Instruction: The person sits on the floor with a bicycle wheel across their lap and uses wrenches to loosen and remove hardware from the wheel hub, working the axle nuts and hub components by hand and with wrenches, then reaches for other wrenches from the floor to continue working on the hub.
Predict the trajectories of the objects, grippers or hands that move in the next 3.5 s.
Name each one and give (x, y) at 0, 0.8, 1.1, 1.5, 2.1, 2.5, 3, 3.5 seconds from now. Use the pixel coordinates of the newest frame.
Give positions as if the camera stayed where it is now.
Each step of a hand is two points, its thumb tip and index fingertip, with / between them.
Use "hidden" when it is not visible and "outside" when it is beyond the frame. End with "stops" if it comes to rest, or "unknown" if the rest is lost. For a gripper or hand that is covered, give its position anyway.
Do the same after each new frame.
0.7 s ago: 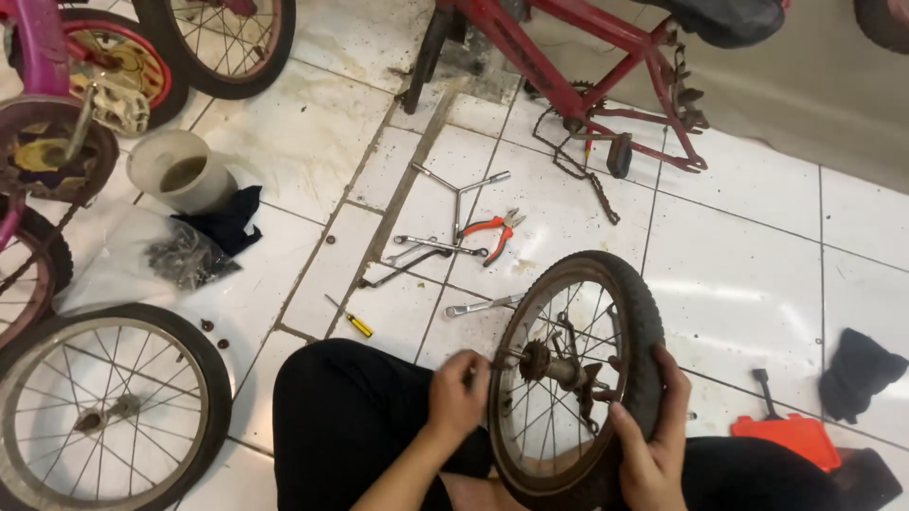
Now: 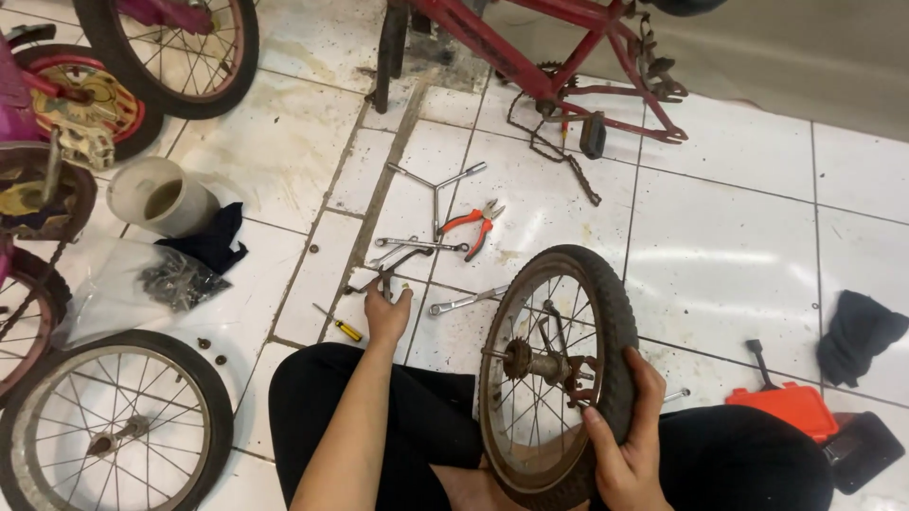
small bicycle wheel with black tire and rusty hub: (557, 375) (545, 371) (529, 365) (545, 365) (536, 368) stops
short silver open-end wrench: (386, 287) (389, 306) stops
dark open-end wrench: hidden (638, 333) (623, 321) (612, 312) (644, 311) (624, 323) (611, 330) (611, 330)
dark open-end wrench: hidden (652, 330) (633, 316) (621, 307) (635, 313) (623, 307) (612, 305) (636, 306)
left hand: (406, 289)/(382, 276) (502, 428)/(467, 335) (557, 445)/(515, 339) (572, 456)/(537, 348) (560, 450)/(520, 344) (556, 452)/(514, 345) (552, 451)/(511, 344) (561, 450)/(520, 344)
right hand: (593, 407)/(627, 350) (555, 392)/(568, 330) (624, 308)/(597, 290) (605, 331)/(614, 333) (626, 309)/(618, 315) (620, 317)/(623, 314) (614, 314)/(619, 314) (636, 332)/(608, 313)

